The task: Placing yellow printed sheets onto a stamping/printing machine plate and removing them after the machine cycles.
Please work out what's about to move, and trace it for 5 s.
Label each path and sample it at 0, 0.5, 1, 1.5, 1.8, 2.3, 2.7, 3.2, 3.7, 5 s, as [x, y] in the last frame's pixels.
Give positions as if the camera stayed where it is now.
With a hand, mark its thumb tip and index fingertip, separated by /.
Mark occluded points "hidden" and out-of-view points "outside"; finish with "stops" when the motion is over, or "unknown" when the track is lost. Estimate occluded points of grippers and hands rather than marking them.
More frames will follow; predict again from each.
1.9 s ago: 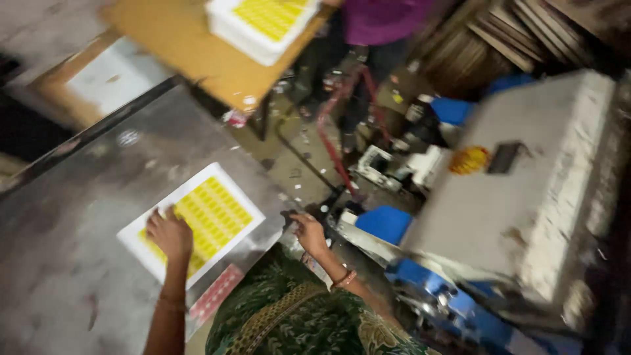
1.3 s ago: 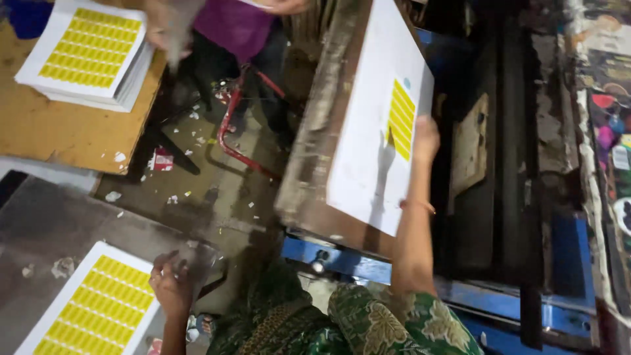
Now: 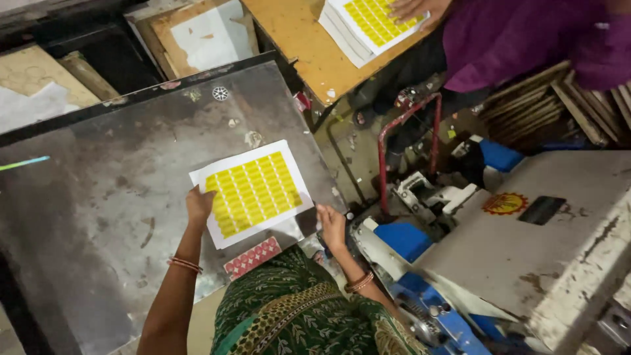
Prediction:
yellow printed label sheet: hidden hidden hidden [421, 174] [369, 175] [251, 203] [257, 197] [256, 194] [256, 194] hidden
yellow printed label sheet: [383, 15] [383, 15] [383, 15] [383, 15] [383, 15] hidden hidden hidden [541, 226] [257, 201]
left hand: [214, 190]/[209, 185] [268, 184]/[256, 167] [329, 204]/[325, 192] [334, 218]/[340, 205] [330, 211]/[321, 191] [202, 187]/[181, 176] [204, 178]/[210, 169] [312, 217]/[312, 202] [338, 222]/[343, 212] [206, 184]/[204, 171]
right hand: [319, 208]/[318, 216] [362, 235]/[362, 231] outside [388, 238]/[412, 204] [326, 217]/[328, 196] [283, 234]/[283, 203] [304, 219]/[311, 194] [430, 247]/[425, 250] [506, 231]/[529, 238] [300, 222]/[308, 195]

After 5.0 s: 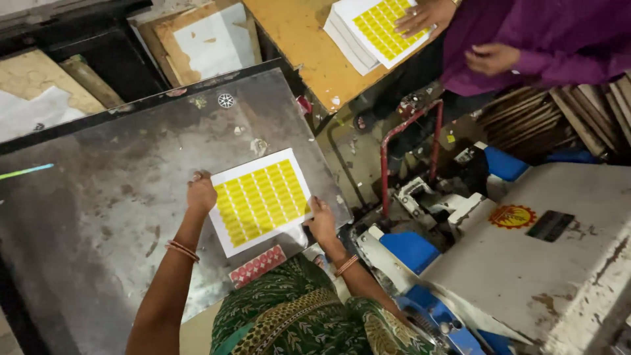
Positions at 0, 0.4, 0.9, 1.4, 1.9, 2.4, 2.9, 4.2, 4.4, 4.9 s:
yellow printed label sheet: hidden hidden hidden [450, 170] [310, 202] [248, 203] [250, 201] [250, 201] [250, 201] hidden
yellow printed label sheet: [389, 27] [389, 27] [389, 27] [389, 27] [389, 27] hidden hidden [349, 170] [288, 191] [241, 201]
left hand: [208, 184]/[206, 171] [247, 186]/[242, 171] [328, 209]/[328, 195] [326, 225]/[334, 209] [248, 188]/[247, 198] [195, 187]/[187, 168] [234, 183]/[229, 169] [339, 223]/[325, 193] [239, 188]/[239, 193] [187, 186]/[182, 171]
right hand: [304, 223]/[312, 195] [334, 230]/[336, 221] outside [396, 231]/[422, 202] [278, 233]/[276, 210] [293, 227]/[304, 194] [319, 229]/[322, 215] [328, 206]/[326, 195] [262, 237]/[259, 213] [287, 231]/[297, 195]

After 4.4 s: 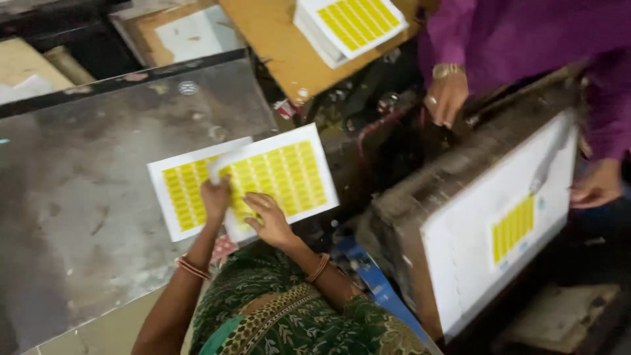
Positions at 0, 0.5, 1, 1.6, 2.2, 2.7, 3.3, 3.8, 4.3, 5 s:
yellow printed label sheet: [276, 181] [229, 192] [224, 191] [224, 191] [224, 191] hidden hidden hidden hidden hidden
yellow printed label sheet: [513, 230] [513, 230] [513, 230] [513, 230] [376, 178] [214, 199] [230, 202] [177, 192] stops
yellow printed label sheet: [357, 20] [357, 20] [357, 20] [357, 20] [357, 20] hidden hidden hidden [447, 208] [235, 196]
left hand: [228, 177]/[227, 182] [178, 176]/[174, 161] [221, 178]/[218, 163] [306, 211]/[310, 201] [336, 228]/[327, 199] [171, 191]/[148, 177] [172, 181]/[175, 171] [270, 209]/[270, 197] [282, 219]/[283, 207] [184, 183]/[186, 187]
right hand: [245, 221]/[242, 197] [274, 222]/[285, 186] [306, 227]/[310, 211] [587, 271]/[570, 266] [342, 211]/[342, 196] [234, 231]/[234, 206] [272, 222]/[279, 201] [524, 287]/[511, 286] [408, 218]/[443, 209] [237, 225]/[235, 204]

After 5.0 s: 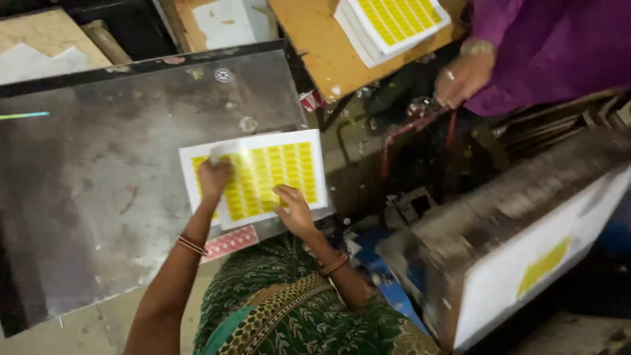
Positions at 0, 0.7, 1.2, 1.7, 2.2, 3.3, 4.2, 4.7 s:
yellow printed label sheet: [269, 179] [258, 182] [225, 171] [225, 171] [225, 171] hidden hidden hidden
yellow printed label sheet: [544, 266] hidden hidden [507, 238] [351, 169] [244, 181] stops
yellow printed label sheet: [396, 15] [396, 15] [396, 15] [396, 15] [396, 15] hidden [492, 233] [423, 182]
left hand: [225, 161]/[226, 166] [208, 154]/[211, 147] [296, 200]/[298, 187] [321, 209]/[326, 199] [308, 190]/[304, 178] [227, 160]/[224, 146] [321, 211]/[322, 198] [348, 220]/[351, 199]
right hand: [274, 208]/[275, 188] [301, 206]/[312, 185] [493, 285]/[476, 281] [469, 222]/[502, 227] [307, 202]/[308, 183] [312, 219]/[317, 203] [457, 220]/[486, 215] [383, 214]/[386, 209]

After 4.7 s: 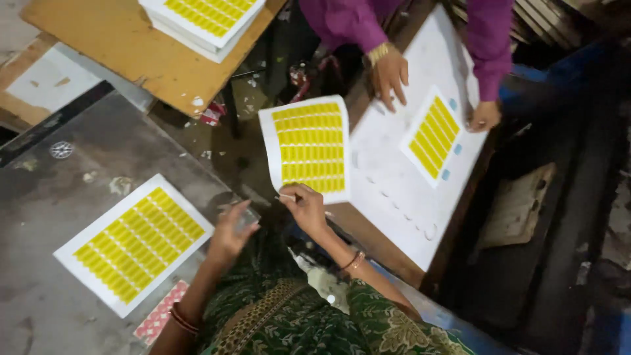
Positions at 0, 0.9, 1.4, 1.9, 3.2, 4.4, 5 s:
yellow printed label sheet: [308, 148] [147, 239] [145, 238] [145, 238] hidden hidden hidden
yellow printed label sheet: [434, 136] hidden hidden [399, 156] [184, 232] [125, 252] [125, 252]
yellow printed label sheet: [207, 10] [207, 10] [207, 10] [207, 10] hidden [399, 159] [204, 218]
left hand: [255, 222]/[247, 201] [90, 254]/[59, 253] [181, 209]/[169, 202] [208, 225]/[203, 217] [101, 243]/[100, 230] [243, 232]/[241, 219] [147, 234]/[153, 238]
right hand: [281, 198]/[282, 192] [248, 220]/[258, 224] [479, 214]/[474, 212] [374, 165]/[397, 151] [214, 242]/[216, 213] [365, 178]/[390, 159] [182, 269]/[168, 244]

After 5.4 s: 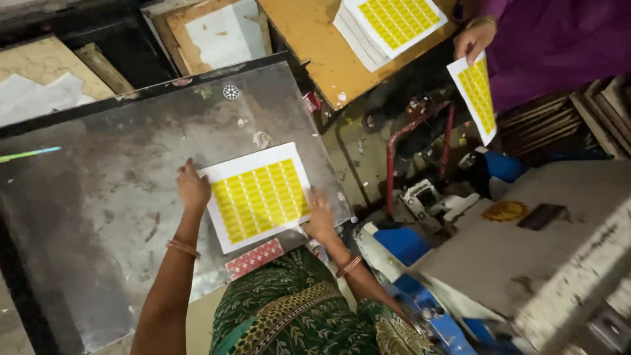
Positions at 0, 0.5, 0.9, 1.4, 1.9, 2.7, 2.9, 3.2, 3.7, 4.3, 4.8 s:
yellow printed label sheet: hidden hidden hidden [558, 236] [385, 179] [260, 198] [257, 199] [249, 192] [249, 192] [249, 192] hidden
yellow printed label sheet: [475, 96] [475, 96] [475, 96] [475, 96] [475, 96] [475, 96] [475, 96] [475, 96] [475, 96] [431, 169] [268, 197]
left hand: [206, 176]/[193, 161] [229, 172]/[225, 159] [324, 209]/[331, 197] [333, 219]/[338, 206] [349, 220]/[340, 197] [208, 178]/[205, 163] [208, 174]/[207, 163] [289, 196]/[289, 182] [323, 210]/[327, 196] [345, 219]/[349, 212] [300, 214]/[303, 199]
right hand: [296, 225]/[302, 193] [321, 221]/[331, 197] [526, 284]/[507, 281] [504, 234]/[532, 238] [348, 212]/[350, 200] [304, 224]/[313, 195] [307, 223]/[315, 199] [366, 237]/[365, 229] [629, 288]/[614, 281] [398, 225]/[401, 217] [573, 263]/[577, 270]

